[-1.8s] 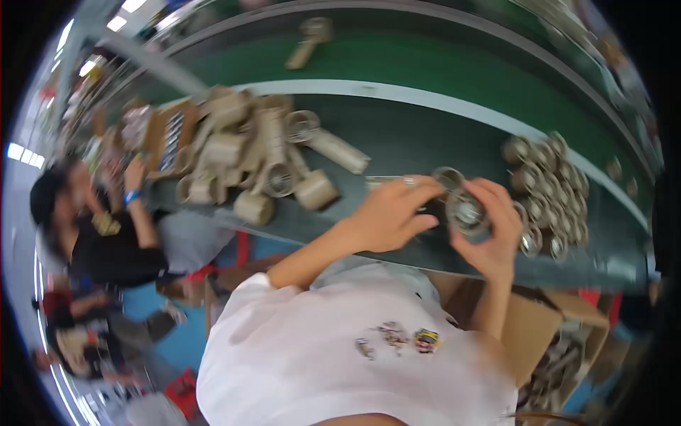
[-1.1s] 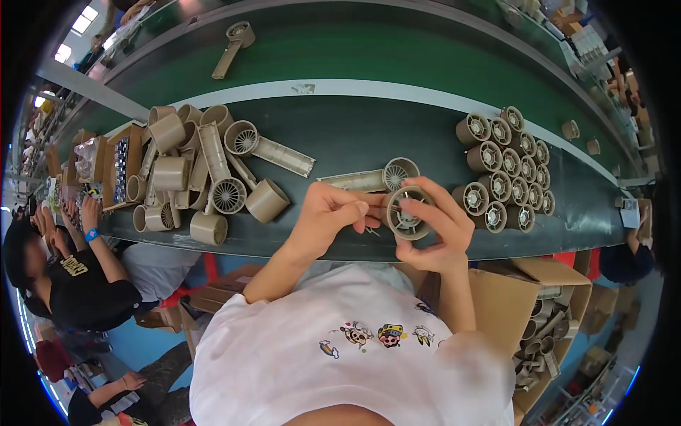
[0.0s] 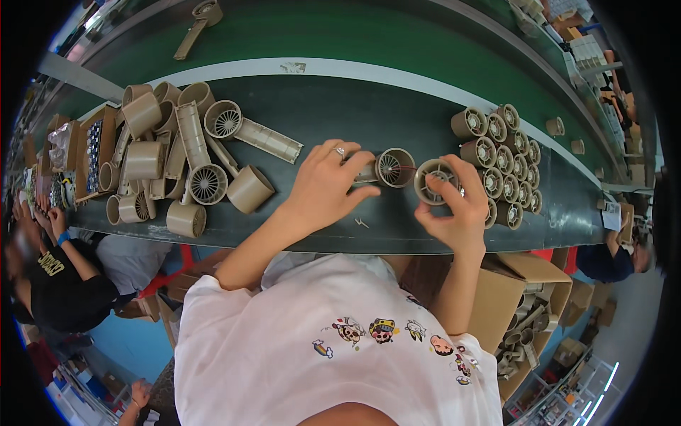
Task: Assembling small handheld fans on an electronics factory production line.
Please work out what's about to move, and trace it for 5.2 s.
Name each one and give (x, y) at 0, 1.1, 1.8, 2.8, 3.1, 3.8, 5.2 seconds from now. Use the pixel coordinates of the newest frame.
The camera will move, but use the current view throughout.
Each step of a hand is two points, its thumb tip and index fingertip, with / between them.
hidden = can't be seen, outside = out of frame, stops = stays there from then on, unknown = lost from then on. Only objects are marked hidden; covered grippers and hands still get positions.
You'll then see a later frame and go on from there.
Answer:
beige fan housing with handle: (381, 169) (377, 174) (378, 167) (352, 171) (357, 173) (356, 176) (343, 178)
round fan motor insert: (437, 182) (404, 163) (405, 162) (360, 152) (361, 157) (360, 160) (375, 175)
large cardboard box of fan housings: (516, 317) (516, 317) (516, 317) (504, 366) (506, 354) (508, 347) (510, 320)
left hand: (369, 183)/(366, 160) (374, 177)/(373, 173) (369, 168)/(368, 166) (343, 172)/(344, 163) (343, 175)/(343, 168) (341, 178)/(342, 170) (339, 182)/(334, 175)
right hand: (431, 201)/(433, 178) (400, 189)/(407, 170) (399, 189)/(415, 178) (496, 300)/(533, 334) (495, 301)/(527, 319) (498, 296)/(508, 310) (357, 203)/(403, 158)

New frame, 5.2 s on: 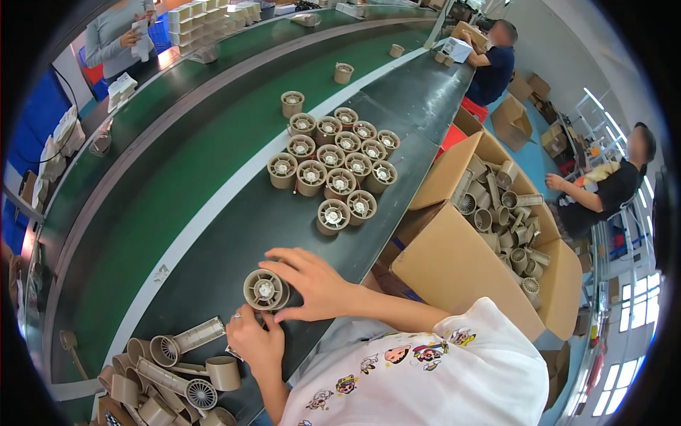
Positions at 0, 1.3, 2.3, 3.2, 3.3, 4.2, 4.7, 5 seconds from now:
beige fan housing with handle: (261, 306) (244, 358) (242, 378) (190, 317) (176, 317) (109, 308) stops
round fan motor insert: (266, 290) (247, 351) (248, 371) (178, 304) (162, 305) (100, 294) stops
beige fan housing with handle: (183, 342) (183, 342) (183, 342) (183, 342) (183, 342) (181, 332) (238, 301) (248, 291)
round fan motor insert: (292, 103) (292, 103) (292, 103) (292, 103) (292, 103) (247, 141) (237, 197) (279, 218)
left hand: (262, 311)/(254, 311) (267, 300)/(261, 303) (260, 323)/(255, 327) (239, 299)/(213, 292) (242, 303)/(204, 295) (201, 345)/(194, 316) (244, 319)/(255, 303) (261, 331)/(274, 313)
right hand: (280, 313)/(265, 262) (298, 298)/(258, 275) (307, 298)/(262, 271) (224, 290)/(224, 237) (214, 279)/(206, 239) (240, 151)/(216, 146) (238, 219)/(220, 198) (280, 244)/(263, 217)

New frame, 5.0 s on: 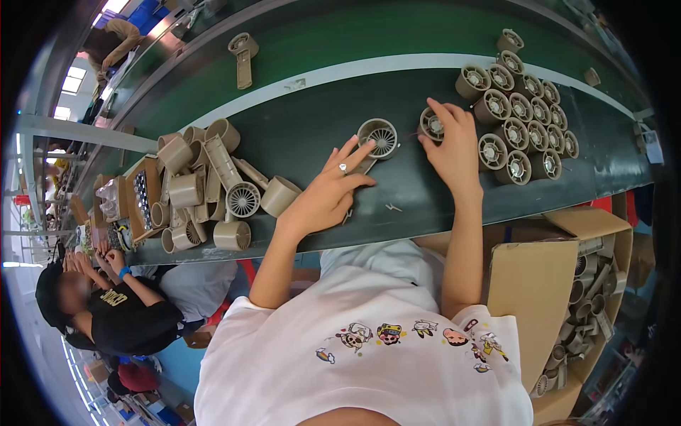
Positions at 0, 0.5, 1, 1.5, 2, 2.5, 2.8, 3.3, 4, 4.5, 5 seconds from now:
beige fan housing with handle: (369, 149) (366, 155) (363, 155) (359, 155) (359, 155) (359, 155) (362, 154) (367, 158) (376, 167) (372, 163) (367, 164)
round fan motor insert: (434, 124) (443, 138) (424, 144) (423, 154) (440, 165) (426, 167) (419, 144) (396, 147) (392, 153) (382, 144) (382, 148)
left hand: (348, 191)/(374, 186) (351, 180)/(354, 141) (377, 158)/(383, 143) (372, 164)/(371, 196) (381, 187)/(389, 215) (390, 189)/(392, 208) (370, 170)/(358, 155) (370, 176)/(368, 154) (381, 176)/(380, 170) (375, 167)/(370, 161) (371, 161)/(367, 158)
right hand: (427, 137)/(431, 102) (426, 152)/(439, 113) (405, 169)/(412, 117) (401, 187)/(413, 147) (413, 202)/(432, 170) (405, 186)/(420, 167) (409, 156)/(416, 144) (402, 165)/(403, 152) (401, 191)/(402, 166) (399, 171)/(405, 154) (403, 179)/(406, 162)

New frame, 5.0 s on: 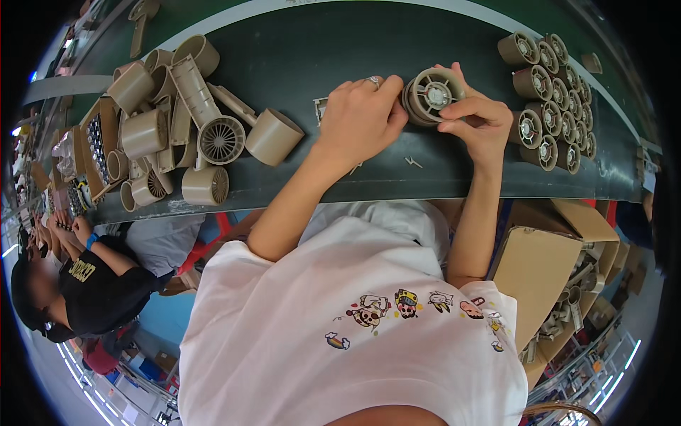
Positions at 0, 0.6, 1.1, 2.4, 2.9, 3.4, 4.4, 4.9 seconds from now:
beige fan housing with handle: (402, 106) (399, 101) (411, 87) outside stops
round fan motor insert: (436, 95) (429, 99) (447, 72) hidden hidden hidden hidden hidden
beige fan housing with handle: (266, 131) (266, 131) (266, 131) (272, 127) (269, 115) (366, 117) (403, 126) (391, 97)
round fan motor insert: (564, 5) (564, 5) (564, 5) (564, 5) outside (571, 62) (619, 306) (626, 263)
left hand: (394, 101)/(391, 97) (370, 99)/(369, 97) (367, 101)/(360, 102) (242, 114)/(255, 106) (239, 109)/(243, 93) (319, 119)/(311, 98) (386, 94)/(375, 65) (342, 96)/(332, 114)
right hand: (435, 132)/(444, 113) (437, 134)/(437, 115) (428, 102)/(427, 79) outside outside (454, 44)/(474, 10) (405, 134)/(429, 72) (398, 136)/(414, 81)

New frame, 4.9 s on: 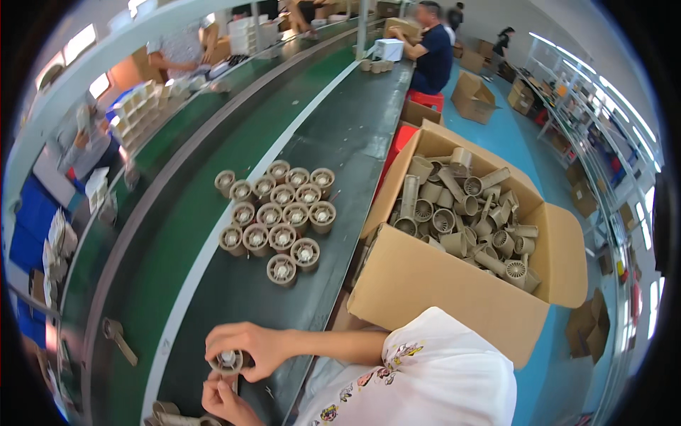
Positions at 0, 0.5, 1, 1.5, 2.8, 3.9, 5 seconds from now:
beige fan housing with handle: (227, 381) (227, 381) (227, 381) (227, 381) (234, 354) (228, 356) (139, 317)
round fan motor insert: (228, 359) (216, 359) (215, 367) (220, 366) (205, 360) (217, 352) (127, 315)
left hand: (218, 379)/(228, 386) (236, 376)/(245, 380) (237, 383)/(246, 386) (240, 382)/(253, 389) (248, 349)/(243, 349) (236, 344)/(234, 346) (148, 314)/(136, 323)
right hand: (243, 371)/(212, 358) (250, 361)/(225, 338) (250, 367)/(232, 356) (254, 364)/(239, 356) (238, 345)/(224, 337) (252, 332)/(240, 324) (211, 303)/(200, 289)

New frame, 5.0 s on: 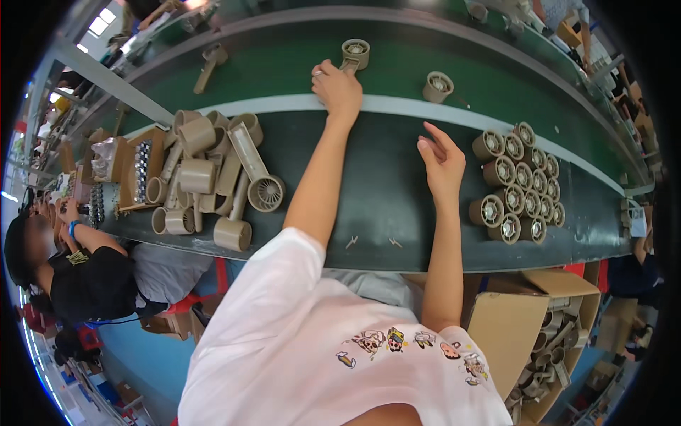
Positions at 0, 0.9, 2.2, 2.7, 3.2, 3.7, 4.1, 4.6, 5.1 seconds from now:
beige fan housing with handle: (350, 65) (346, 44) stops
round fan motor insert: (355, 51) (345, 32) stops
beige fan housing with handle: (257, 174) (272, 174) (395, 186) (428, 195) (392, 195) (392, 195) (392, 195) (392, 195) (379, 182)
round fan motor insert: (437, 87) (424, 93) (471, 174) (498, 201) (501, 215) (461, 197) (455, 185) (443, 180) (427, 173)
left hand: (349, 73)/(328, 63) (256, 183)/(281, 169) (373, 191)/(380, 157) (410, 171)/(432, 152) (383, 204)/(381, 206) (384, 215)/(385, 229) (385, 212)/(374, 232) (389, 221)/(376, 239) (378, 199)/(375, 172)
right hand: (418, 144)/(424, 126) (417, 98)/(422, 90) (425, 175)/(439, 163) (427, 182)/(450, 163) (396, 213)/(427, 185) (402, 235)/(437, 197) (401, 237)/(425, 211) (409, 218)/(432, 205) (420, 192)/(430, 188)

